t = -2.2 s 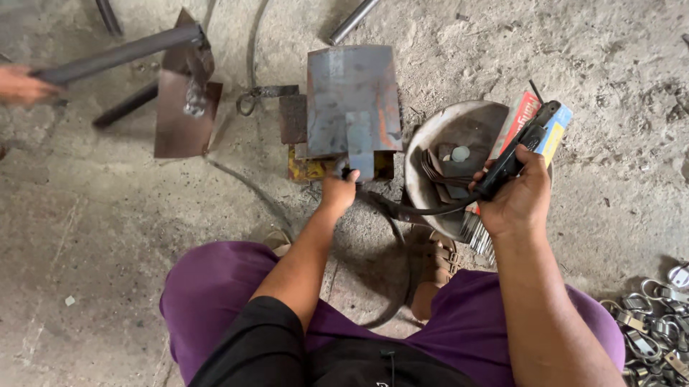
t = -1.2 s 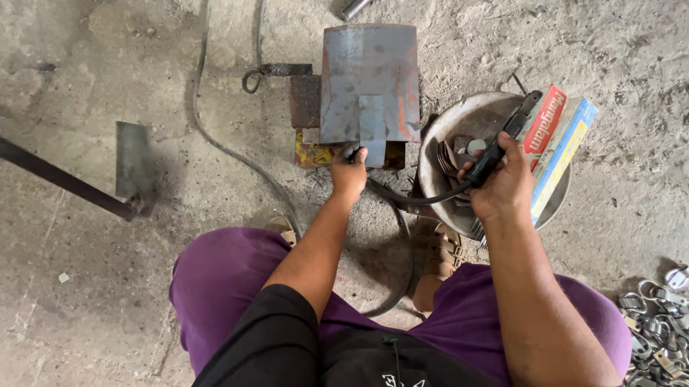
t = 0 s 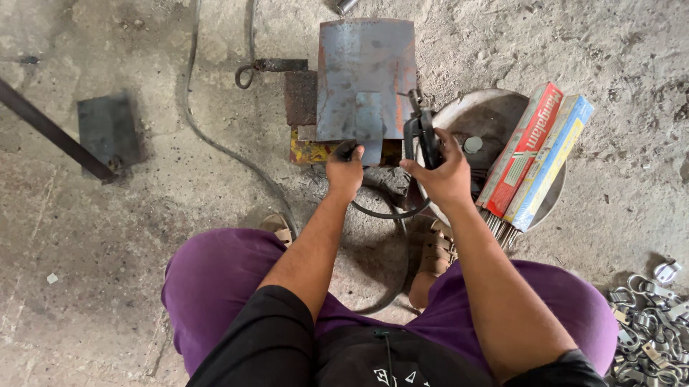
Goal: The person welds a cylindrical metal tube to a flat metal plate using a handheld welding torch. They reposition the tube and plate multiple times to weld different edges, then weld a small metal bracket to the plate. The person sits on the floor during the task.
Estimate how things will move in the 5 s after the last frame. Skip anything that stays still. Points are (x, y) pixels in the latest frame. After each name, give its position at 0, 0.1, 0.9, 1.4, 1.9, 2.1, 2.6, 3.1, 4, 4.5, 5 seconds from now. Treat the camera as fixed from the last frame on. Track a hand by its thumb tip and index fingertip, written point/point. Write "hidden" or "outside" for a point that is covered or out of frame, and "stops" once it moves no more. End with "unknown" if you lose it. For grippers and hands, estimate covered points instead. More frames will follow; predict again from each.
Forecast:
black welding electrode holder: (426, 134) (420, 136) (411, 138) (412, 144) (411, 144) (410, 143) (411, 147) (414, 154) (349, 180) (348, 172) (359, 168)
left hand: (364, 141)/(360, 136) (364, 142)/(361, 136) (364, 141)/(362, 137) (363, 144)/(357, 139) (365, 143)/(361, 139) (364, 145)/(359, 144) (365, 143)/(361, 138) (367, 140)/(364, 137) (360, 176)/(357, 173) (360, 171)/(357, 171) (359, 163)/(355, 171)
right hand: (401, 165)/(436, 133) (397, 165)/(432, 132) (389, 162)/(420, 129) (390, 161)/(418, 132) (390, 166)/(419, 132) (390, 166)/(417, 133) (386, 168)/(419, 134) (387, 165)/(422, 129) (355, 206)/(358, 176) (352, 198)/(356, 169) (361, 184)/(361, 170)

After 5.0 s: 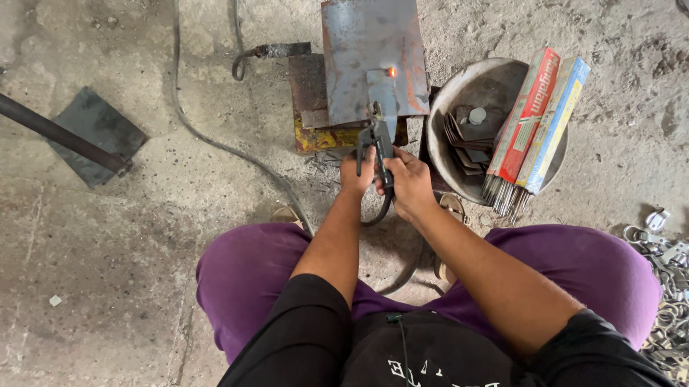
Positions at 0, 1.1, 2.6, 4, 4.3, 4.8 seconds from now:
black welding electrode holder: (380, 145) (381, 156) (383, 158) (426, 139) stops
left hand: (376, 141)/(370, 150) (374, 147)/(357, 155) (374, 153)/(360, 153) (386, 189)/(369, 184) (385, 191)/(367, 183) (378, 190)/(358, 183)
right hand: (385, 160)/(381, 147) (382, 177)/(390, 146) (386, 174)/(393, 147) (420, 151)/(428, 143) (414, 149)/(423, 139) (423, 148)/(416, 146)

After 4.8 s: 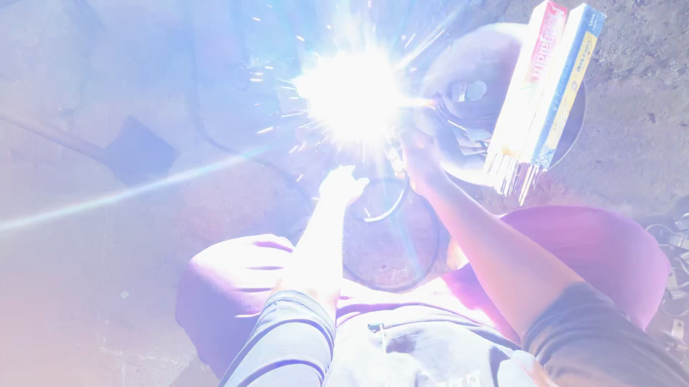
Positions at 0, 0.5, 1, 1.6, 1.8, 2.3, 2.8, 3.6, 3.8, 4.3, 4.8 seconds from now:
black welding electrode holder: (395, 124) (395, 127) (396, 126) (397, 128) (396, 127) (396, 128) (398, 119) (538, 161) (582, 151) (478, 162) (446, 166)
small dark welding glass: (353, 174) (354, 175) (354, 175) (353, 175) (353, 175) (352, 175) (362, 170) (348, 193) (342, 202) (322, 236) (226, 307)
long welding electrode rod: hidden hidden hidden hidden hidden hidden hidden hidden hidden (405, 217) outside
left hand: (370, 179)/(352, 174) (368, 182)/(350, 176) (368, 182)/(352, 176) (368, 182)/(353, 177) (369, 182)/(353, 178) (369, 182)/(354, 177) (380, 174)/(363, 170) (564, 204)/(549, 202) (565, 224)/(552, 217) (351, 230)/(349, 216) (240, 290)/(261, 289)
right hand: (396, 131)/(392, 130) (388, 136)/(396, 128) (386, 137)/(398, 124) (387, 138)/(398, 126) (387, 140)/(398, 126) (385, 139)/(397, 126) (381, 136)/(402, 109) (520, 203)/(540, 147) (570, 188)/(561, 158) (465, 199)/(459, 155) (446, 183)/(468, 150)

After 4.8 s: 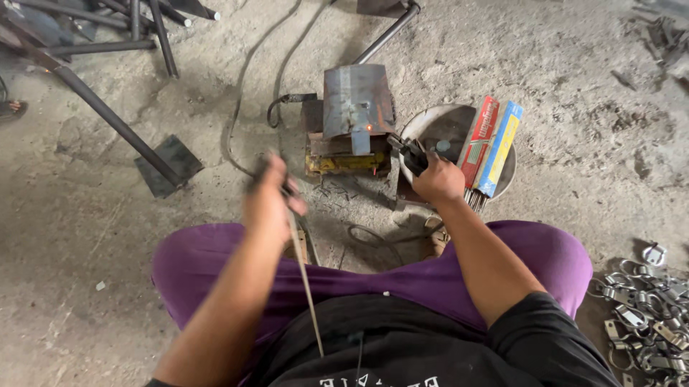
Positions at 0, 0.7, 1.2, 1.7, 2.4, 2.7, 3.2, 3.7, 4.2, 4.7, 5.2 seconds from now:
black welding electrode holder: (412, 157) (420, 153) (419, 159) (427, 162) (453, 166) (446, 159) (451, 156) (459, 164) (440, 159) (444, 161) (449, 159)
small dark welding glass: (262, 174) (360, 166) (364, 172) (344, 167) (297, 134) (302, 142) (324, 148) stops
long welding electrode rod: (305, 279) (379, 143) (384, 155) (376, 150) (418, 125) (412, 120) (419, 123) (425, 125) (413, 126) (417, 127) (421, 125)
left hand: (276, 161)/(285, 172) (371, 167)/(372, 157) (365, 175)/(369, 166) (343, 168)/(346, 161) (310, 141)/(300, 125) (314, 148)/(305, 141) (333, 153)/(328, 144) (335, 157)/(323, 151) (333, 155)/(331, 149) stops
right hand: (412, 167)/(427, 150) (414, 174)/(420, 176) (415, 180)/(422, 180) (424, 172)/(423, 161) (430, 180)/(459, 164) (424, 173)/(449, 161) (428, 174)/(447, 159) (441, 164)/(453, 166) (418, 178)/(439, 162) (422, 176)/(442, 163) (425, 174)/(444, 163)

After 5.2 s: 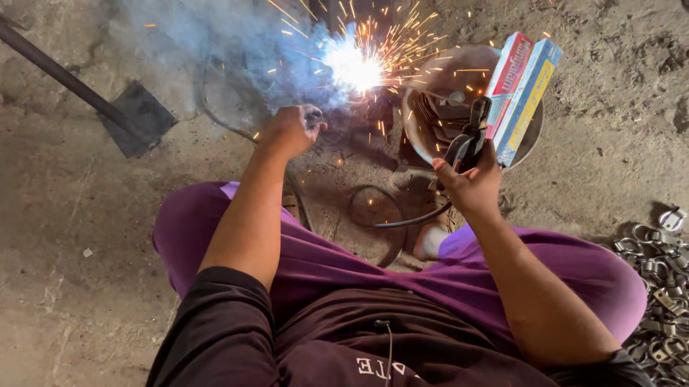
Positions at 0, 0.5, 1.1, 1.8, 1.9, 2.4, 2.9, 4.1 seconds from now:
black welding electrode holder: (468, 142) (471, 138) (399, 141) (295, 141) (294, 142) (292, 144) (286, 141) (288, 147)
small dark welding glass: (312, 117) (308, 117) (285, 138) (224, 118) (218, 116) (214, 117) (209, 108) (192, 94)
long welding electrode rod: (436, 95) (431, 94) (377, 101) (274, 95) (274, 98) (272, 100) (271, 96) (270, 93)
left hand: (324, 125)/(318, 114) (318, 126)/(309, 116) (293, 152)/(282, 132) (234, 132)/(228, 104) (231, 129)/(225, 101) (228, 130)/(220, 99) (221, 115)/(213, 92) (205, 91)/(193, 79)
right hand: (437, 160)/(462, 145) (440, 158)/(463, 146) (370, 164)/(411, 118) (297, 166)/(284, 126) (295, 167)/(290, 120) (290, 172)/(291, 117) (286, 171)/(288, 117) (287, 178)/(290, 123)

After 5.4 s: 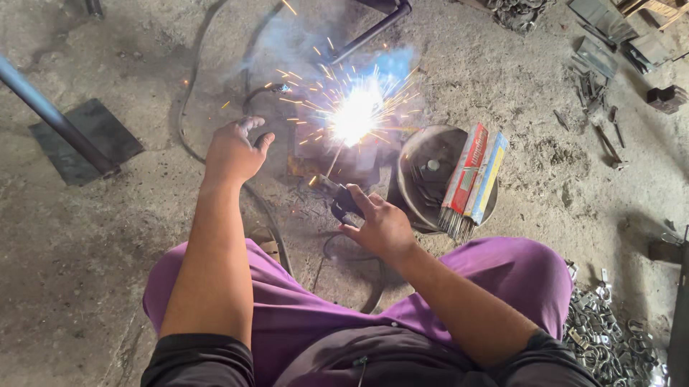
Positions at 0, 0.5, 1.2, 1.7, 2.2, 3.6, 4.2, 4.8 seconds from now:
black welding electrode holder: (344, 201) (344, 201) (350, 200) (448, 180) (476, 184) (468, 182) stops
small dark welding glass: (257, 135) (257, 135) (266, 132) (309, 127) (357, 127) (363, 134) stops
long welding electrode rod: (335, 160) (335, 160) (339, 158) (404, 150) (459, 143) (449, 144) stops
left hand: (272, 135)/(259, 119) (272, 136)/(259, 121) (280, 134)/(267, 118) (326, 128)/(307, 113) (369, 135)/(358, 118) (374, 139)/(358, 118) stops
right hand: (340, 229)/(350, 182) (342, 231)/(350, 183) (344, 230)/(354, 182) (420, 187)/(451, 163) (456, 189)/(469, 183) (449, 191)/(460, 183) stops

